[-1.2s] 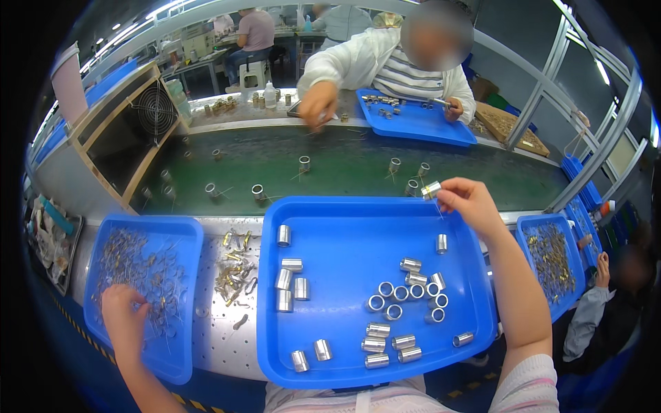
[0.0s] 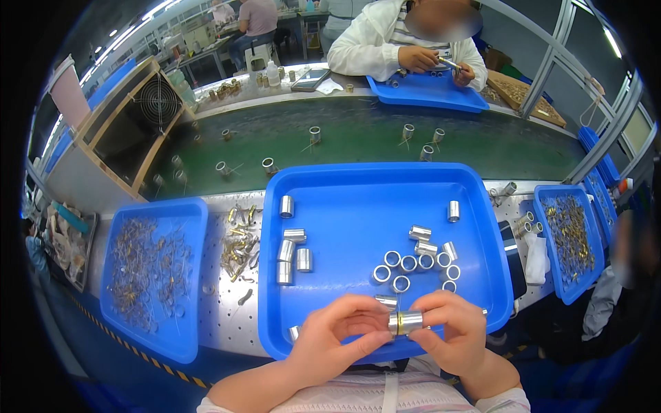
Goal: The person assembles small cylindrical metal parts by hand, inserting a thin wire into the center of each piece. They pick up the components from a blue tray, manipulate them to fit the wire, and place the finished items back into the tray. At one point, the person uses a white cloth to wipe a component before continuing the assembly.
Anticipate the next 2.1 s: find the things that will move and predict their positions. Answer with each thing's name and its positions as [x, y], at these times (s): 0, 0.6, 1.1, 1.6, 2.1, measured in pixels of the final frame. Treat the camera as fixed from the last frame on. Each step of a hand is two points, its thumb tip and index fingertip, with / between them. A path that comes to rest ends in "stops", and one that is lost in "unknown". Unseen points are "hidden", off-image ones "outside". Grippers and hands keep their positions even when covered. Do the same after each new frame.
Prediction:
silver metal cylinder with brass band: [405, 323] [398, 338] [393, 341] [457, 227] [457, 227]
silver metal cylinder with wire: [438, 135] [438, 135] [438, 135] [438, 135] [465, 131]
left hand: [386, 346]/[383, 308] [384, 354]/[389, 322] [377, 353]/[380, 320] [176, 284]/[166, 262] [227, 288]/[222, 268]
right hand: [403, 338]/[410, 323] [393, 348]/[402, 338] [392, 348]/[404, 341] [459, 203]/[470, 203] [465, 133]/[467, 130]

